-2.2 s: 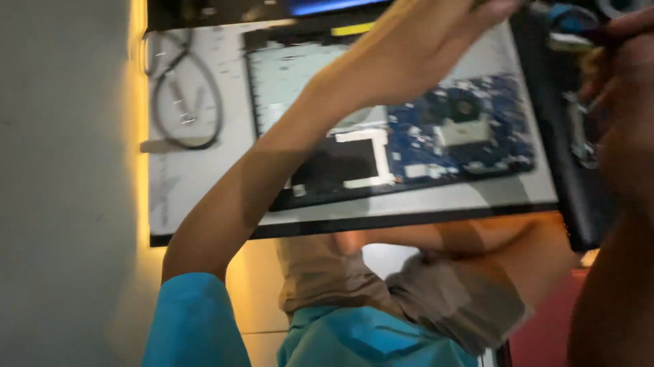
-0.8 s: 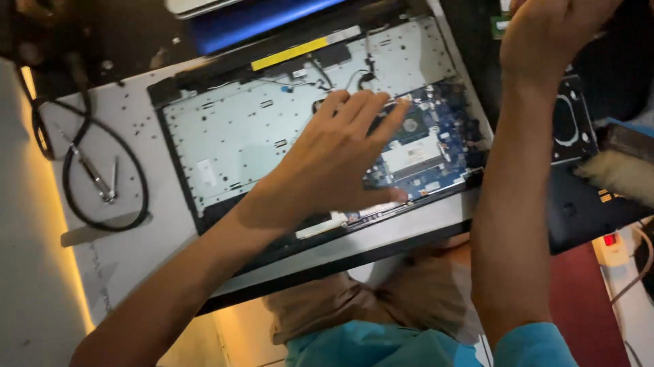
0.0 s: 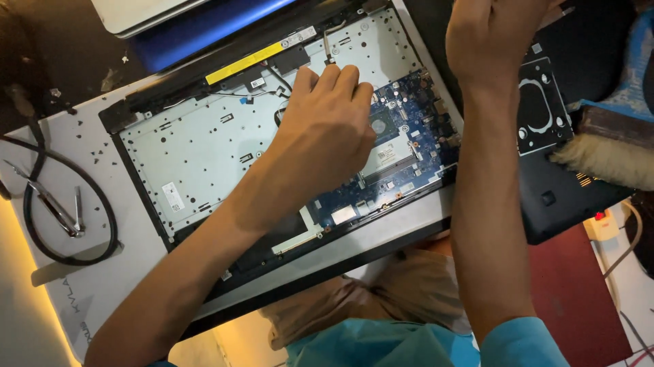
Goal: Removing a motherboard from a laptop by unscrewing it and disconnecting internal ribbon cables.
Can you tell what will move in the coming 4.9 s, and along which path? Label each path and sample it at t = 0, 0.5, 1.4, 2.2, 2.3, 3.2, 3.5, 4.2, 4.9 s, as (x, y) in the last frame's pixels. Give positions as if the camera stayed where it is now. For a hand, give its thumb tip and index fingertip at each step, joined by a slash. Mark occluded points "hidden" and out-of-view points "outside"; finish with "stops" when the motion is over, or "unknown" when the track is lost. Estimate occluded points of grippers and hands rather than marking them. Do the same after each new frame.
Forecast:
blue laptop motherboard: (383, 151) (383, 151) (383, 151) (383, 151) (383, 151) (372, 151) (375, 150) (306, 151) (238, 98)
left hand: (362, 121)/(358, 108) (366, 113)/(362, 104) (287, 97)/(282, 96) (311, 131)/(298, 119) (310, 127)/(298, 115) (308, 150)/(287, 130) (311, 144)/(286, 115) (209, 130)/(214, 108) (95, 93)/(120, 93)
right hand: outside outside/(471, 2) outside/(447, 14) outside/(447, 16) outside/(446, 18) outside/(444, 18) outside/(444, 25) outside (319, 38)/(316, 47)

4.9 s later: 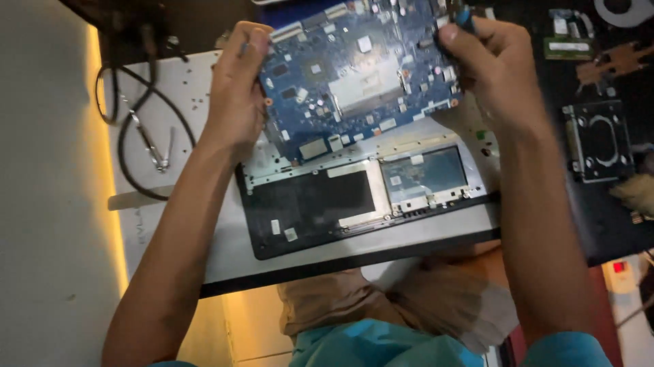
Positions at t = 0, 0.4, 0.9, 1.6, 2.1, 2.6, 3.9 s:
blue laptop motherboard: (360, 76) (362, 61) (362, 56) (353, 59) (363, 68) (361, 75) (374, 81)
blue and black screwdriver: (463, 20) (485, 14) (489, 15) (464, 23) (473, 27) (478, 35) (453, 42)
left hand: (258, 40)/(272, 46) (308, 78)/(304, 54) (307, 83)/(304, 60) (303, 67)/(306, 56) (315, 78)/(315, 74) (315, 75)/(311, 70) (336, 98)/(327, 96)
right hand: (448, 38)/(439, 47) (470, 20)/(454, 33) (474, 43)/(462, 41) (447, 28)/(439, 50) (440, 43)/(440, 31) (438, 48)/(444, 46) (399, 60)/(440, 34)

